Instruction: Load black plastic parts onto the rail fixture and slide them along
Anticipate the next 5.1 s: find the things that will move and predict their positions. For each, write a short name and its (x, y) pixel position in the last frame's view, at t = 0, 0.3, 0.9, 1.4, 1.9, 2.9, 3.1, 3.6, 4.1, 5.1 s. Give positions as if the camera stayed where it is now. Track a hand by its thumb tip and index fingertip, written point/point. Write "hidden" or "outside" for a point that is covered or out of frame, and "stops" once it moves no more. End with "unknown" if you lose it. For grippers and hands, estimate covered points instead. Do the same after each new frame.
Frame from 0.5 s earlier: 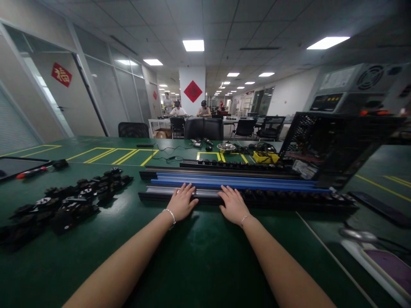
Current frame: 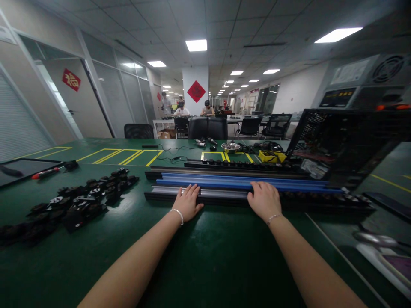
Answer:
small black plastic part: (255, 194) (255, 193) (248, 193) (246, 194) (244, 194) (234, 193) (230, 192) (227, 193) (223, 193) (221, 192)
right hand: (251, 193)/(250, 185) (255, 196)/(253, 189) (249, 196)/(247, 189) (249, 198)/(248, 191) (248, 199)/(247, 191) (240, 203)/(238, 191) (238, 204)/(235, 191) (237, 203)/(231, 191) (236, 202)/(228, 191) (232, 209)/(228, 191)

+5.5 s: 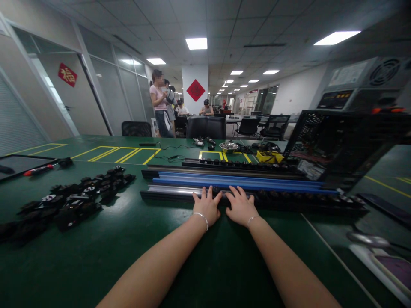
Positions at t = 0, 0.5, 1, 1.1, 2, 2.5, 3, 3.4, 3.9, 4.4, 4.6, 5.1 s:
small black plastic part: (216, 192) (210, 191) (205, 191) (204, 190) (200, 189) (195, 188) (191, 188) (185, 188) (180, 187) (174, 187) (172, 187) (166, 187)
left hand: (219, 211)/(222, 192) (215, 209)/(216, 191) (209, 208)/(211, 191) (208, 208)/(211, 191) (203, 207)/(207, 190) (199, 206)/(202, 189) (194, 205)/(198, 189) (189, 203)/(193, 189) (183, 202)/(187, 188) unknown

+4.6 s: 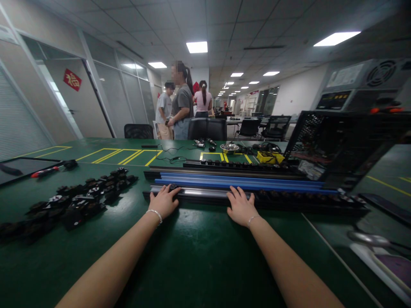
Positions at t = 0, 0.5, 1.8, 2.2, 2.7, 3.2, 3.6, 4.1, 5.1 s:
small black plastic part: (174, 187) (168, 187) (155, 186) (150, 185) (146, 184) (135, 185) (112, 194) hidden hidden
left hand: (177, 200)/(180, 188) (172, 199)/(175, 187) (160, 197)/(161, 186) (153, 196)/(156, 186) (148, 196)/(152, 185) (138, 196)/(141, 185) (114, 195)/(106, 187) (133, 188)/(132, 178) (194, 198)/(193, 186)
right hand: (229, 208)/(227, 195) (229, 204)/(227, 198) (229, 203)/(229, 200) (229, 204)/(229, 200) (229, 203)/(229, 200) (229, 204)/(229, 200) (229, 203)/(229, 200) (229, 204)/(229, 200) (261, 196)/(264, 192)

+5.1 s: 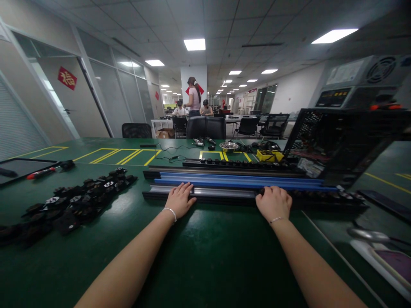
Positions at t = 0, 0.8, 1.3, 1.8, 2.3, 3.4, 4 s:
small black plastic part: (261, 192) (257, 191) (253, 192) (250, 192) (247, 192) (240, 192) (234, 191)
right hand: (261, 194)/(264, 190) (256, 193)/(258, 190) (252, 193)/(254, 188) (247, 192)/(250, 188) (244, 192)/(246, 188) (237, 192)/(239, 188) (232, 192)/(235, 187)

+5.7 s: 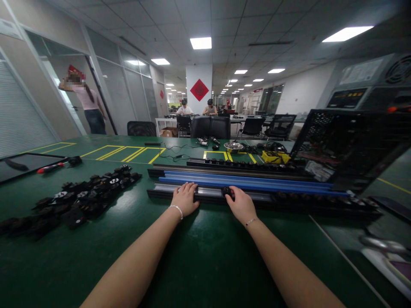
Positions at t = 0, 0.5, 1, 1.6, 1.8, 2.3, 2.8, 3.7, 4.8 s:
small black plastic part: (227, 192) (223, 191) (220, 192) (216, 192) (215, 192) (212, 191) (208, 191) (200, 188) (200, 188)
left hand: (198, 202)/(198, 185) (197, 202)/(198, 185) (197, 202)/(197, 185) (198, 203)/(197, 186) (198, 203)/(197, 185) (198, 203)/(197, 185) (198, 204)/(197, 185) (202, 212)/(205, 189) (207, 207)/(208, 189)
right hand: (228, 195)/(228, 188) (227, 196)/(226, 188) (224, 197)/(223, 189) (221, 199)/(219, 190) (220, 199)/(218, 190) (216, 200)/(215, 189) (213, 201)/(211, 189) (214, 209)/(203, 192) unknown

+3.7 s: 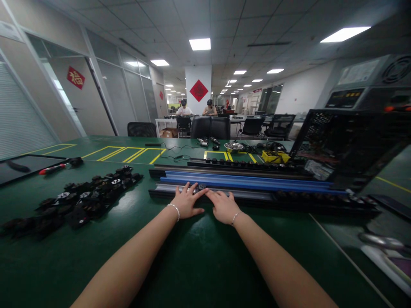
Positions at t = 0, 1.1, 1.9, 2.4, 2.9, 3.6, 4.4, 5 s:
small black plastic part: (202, 188) (202, 188) (190, 188) (185, 187) (179, 187) (171, 186) (161, 185) (154, 183)
left hand: (203, 212)/(207, 189) (208, 206)/(209, 188) (198, 201)/(197, 188) (195, 200)/(192, 186) (190, 196)/(187, 186) (182, 191)/(178, 184) (171, 190)/(167, 184) (164, 187)/(161, 183)

